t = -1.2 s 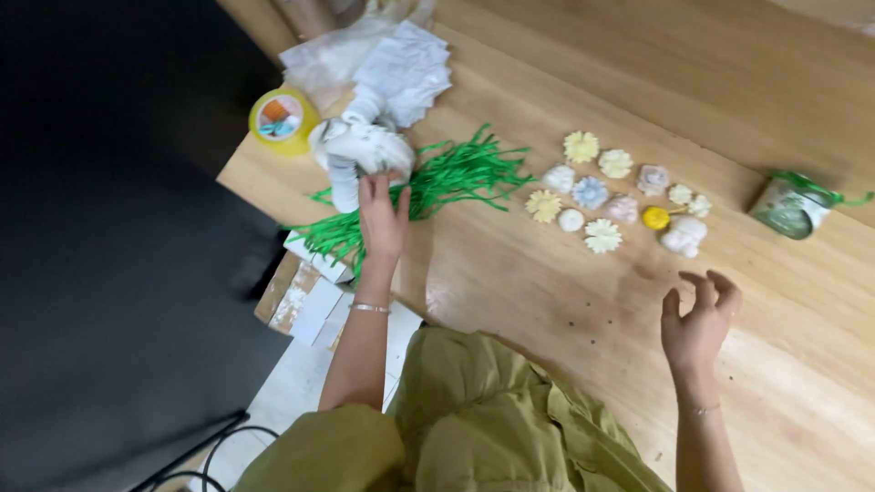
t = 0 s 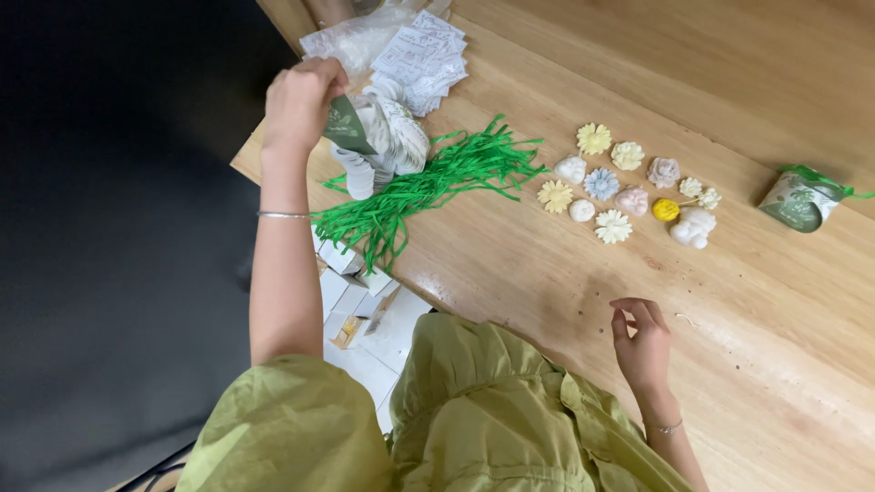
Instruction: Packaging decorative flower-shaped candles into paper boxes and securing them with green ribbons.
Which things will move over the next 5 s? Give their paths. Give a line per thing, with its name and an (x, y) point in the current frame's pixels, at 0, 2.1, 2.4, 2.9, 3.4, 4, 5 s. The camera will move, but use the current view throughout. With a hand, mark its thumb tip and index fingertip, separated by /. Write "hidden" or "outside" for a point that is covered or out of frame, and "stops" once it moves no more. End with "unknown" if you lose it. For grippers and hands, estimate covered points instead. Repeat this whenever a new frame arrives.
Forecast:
green and white leaf-print paper box: (347, 126) (586, 303) stops
small printed plastic bag: hidden (430, 51) (577, 137) (610, 254) (598, 279) (596, 292) (606, 291)
left hand: (334, 84)/(336, 82) (459, 80)/(455, 76) (561, 147)/(547, 150) (607, 261)/(622, 222) (623, 279)/(632, 227) (603, 245)/(604, 248) (595, 349)/(660, 250)

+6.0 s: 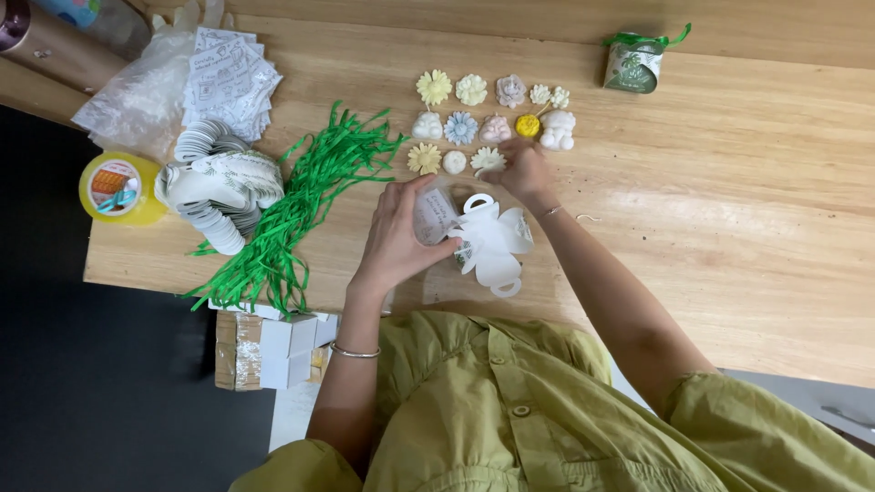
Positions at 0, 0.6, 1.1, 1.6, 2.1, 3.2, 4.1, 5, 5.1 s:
small printed plastic bag: (436, 215) (436, 189) (469, 208) (483, 197) (477, 197) (514, 218) (510, 208) (511, 231) (514, 234)
white daisy-shaped candle: (488, 163) (502, 154) (483, 192) (479, 201) (479, 194) hidden hidden hidden hidden
left hand: (458, 243)/(429, 173) (451, 216)/(429, 142) (471, 237)/(479, 161) (499, 222)/(460, 134) (472, 197)/(475, 181) (501, 226)/(494, 168) (508, 205)/(509, 169) (493, 212)/(505, 204) (490, 211)/(505, 204)
right hand: (481, 179)/(502, 150) (515, 169)/(516, 148) (507, 190)/(505, 177) (501, 197)/(498, 184) (514, 175)/(498, 181) (534, 189)/(534, 177) (528, 210)/(524, 190) (548, 214)/(542, 205) (552, 211)/(547, 206)

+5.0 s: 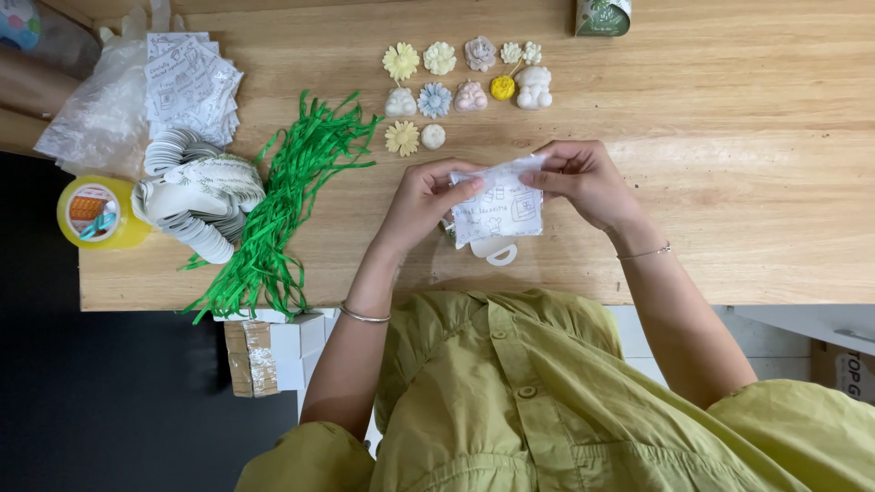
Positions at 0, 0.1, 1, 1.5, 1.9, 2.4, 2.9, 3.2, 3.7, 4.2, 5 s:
green and white leaf-print paper box: (489, 245) (489, 245) (489, 245) (489, 245) (474, 227) (471, 232) (458, 235) (460, 239) (449, 235) (456, 228) (473, 215)
small printed plastic bag: (496, 202) (500, 205) (491, 153) (473, 202) (472, 202) (480, 215) hidden hidden hidden hidden hidden
white daisy-shaped candle: hidden hidden (486, 151) (485, 180) (484, 198) (483, 216) hidden hidden hidden hidden hidden
left hand: (476, 186)/(487, 176) (472, 185)/(486, 176) (492, 198)/(498, 184) (437, 176)/(435, 165) (474, 213)/(467, 182) (473, 213)/(466, 186) (474, 209)/(467, 188) (471, 208)/(465, 190) (466, 243)/(449, 190) (477, 221)/(466, 184) (486, 211)/(480, 181)
right hand: (532, 179)/(525, 171) (536, 176)/(529, 171) (525, 161)/(512, 162) (488, 210)/(492, 197) (481, 208)/(491, 190) (507, 280)/(495, 236) (487, 222)/(478, 218) (484, 212)/(471, 209) (479, 207)/(474, 194) (482, 202)/(479, 184) (497, 212)/(499, 190)

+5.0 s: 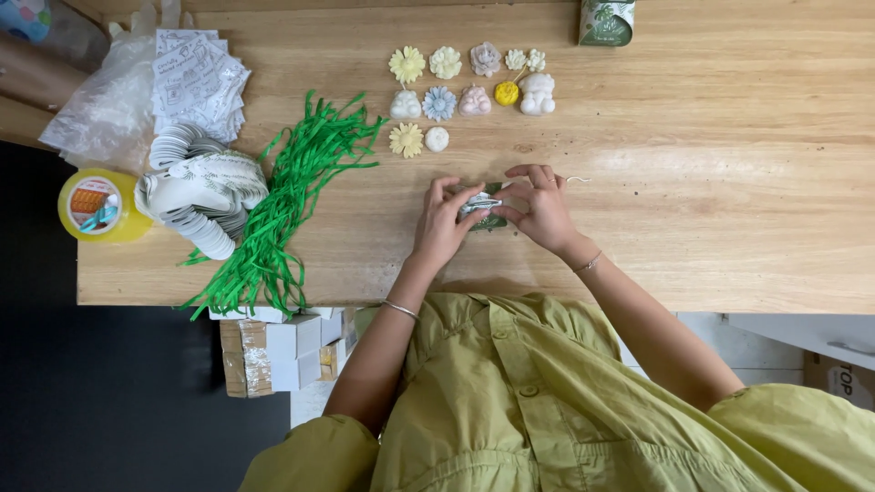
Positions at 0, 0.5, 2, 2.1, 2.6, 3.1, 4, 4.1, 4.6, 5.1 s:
green and white leaf-print paper box: (483, 208) (485, 211) (410, 254) (390, 254) (343, 239) (357, 227) (378, 209) (380, 211) stops
green ribbon strand: hidden hidden hidden hidden hidden (330, 234) (389, 249) (388, 249) (396, 208) (384, 208)
left hand: (487, 214)/(481, 185) (488, 213)/(484, 184) (374, 223)/(363, 219) (336, 224)/(324, 222) (295, 218)/(288, 221) (353, 267)/(344, 265) (395, 207)/(406, 201) (397, 210)/(406, 203) (346, 161)/(349, 165) (341, 158)/(346, 152)
right hand: (498, 215)/(500, 194) (498, 216)/(499, 186) (438, 230)/(429, 226) (420, 231)/(412, 226) (392, 225)/(390, 205) (353, 205)/(347, 191) (416, 221)/(417, 223) (412, 218)/(414, 223) (429, 238)/(429, 232) (427, 231)/(416, 219)

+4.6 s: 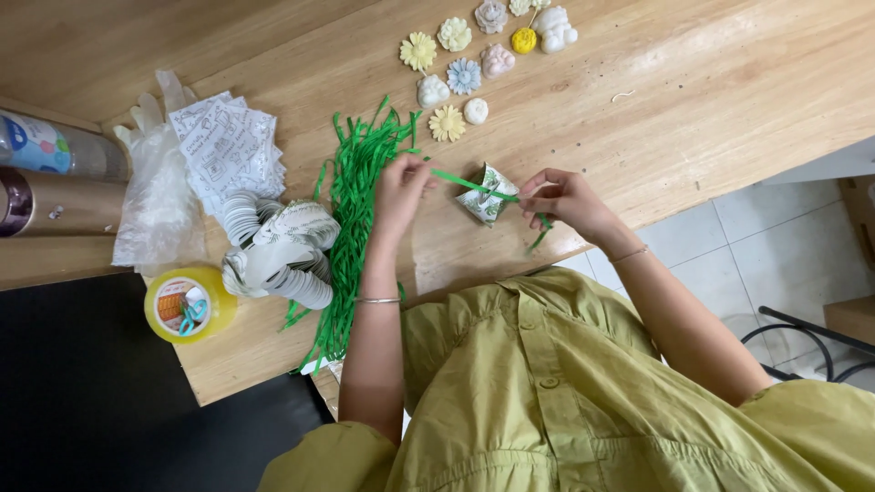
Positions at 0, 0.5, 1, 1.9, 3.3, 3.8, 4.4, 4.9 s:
green ribbon strand: (485, 190) (495, 190) (510, 154) (494, 164) (489, 183) (488, 194) (498, 178) (494, 183)
left hand: (417, 165)/(421, 169) (438, 159)/(438, 151) (505, 165)/(498, 157) (509, 174)/(501, 164) (405, 186)/(397, 191) (398, 203)/(390, 209) (480, 188)/(486, 156) (482, 186)/(476, 180)
right hand: (532, 205)/(528, 199) (544, 195)/(527, 188) (519, 166)/(511, 172) (513, 175)/(507, 168) (571, 177)/(571, 180) (577, 175)/(581, 180) (493, 187)/(506, 169) (501, 186)/(508, 184)

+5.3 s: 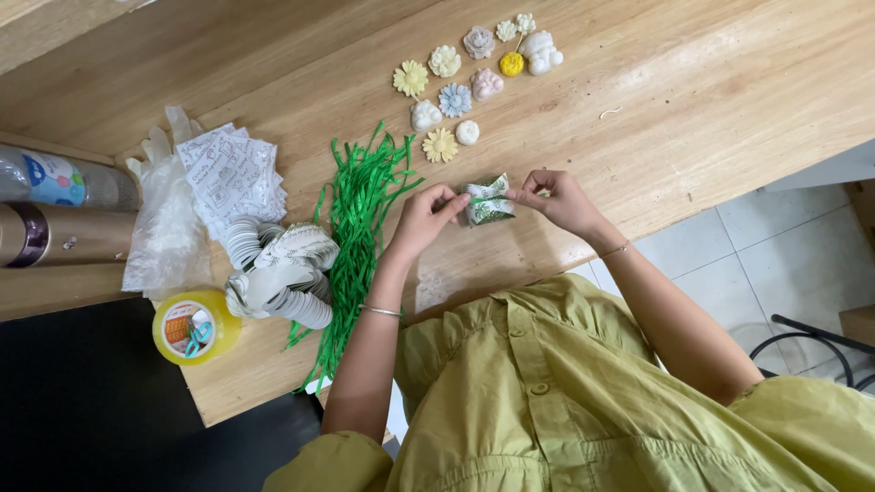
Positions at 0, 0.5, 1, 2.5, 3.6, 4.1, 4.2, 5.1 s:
green and white leaf-print paper box: (488, 201) (488, 201) (488, 201) (488, 201) (488, 201) (488, 201) (492, 202) outside
green ribbon strand: (488, 201) (499, 188) (483, 186) (481, 197) (485, 199) (489, 199) (491, 197) outside
left hand: (466, 199)/(461, 207) (487, 192)/(491, 183) (482, 189)/(472, 183) (472, 194)/(471, 193) (455, 206)/(444, 197) (458, 216)/(445, 204) (455, 221)/(443, 206) (440, 255)/(441, 255)
right hand: (513, 194)/(523, 201) (511, 176)/(505, 180) (495, 186)/(493, 179) (510, 194)/(510, 186) (518, 196)/(516, 199) (507, 206)/(509, 178) (495, 211)/(500, 169) outside

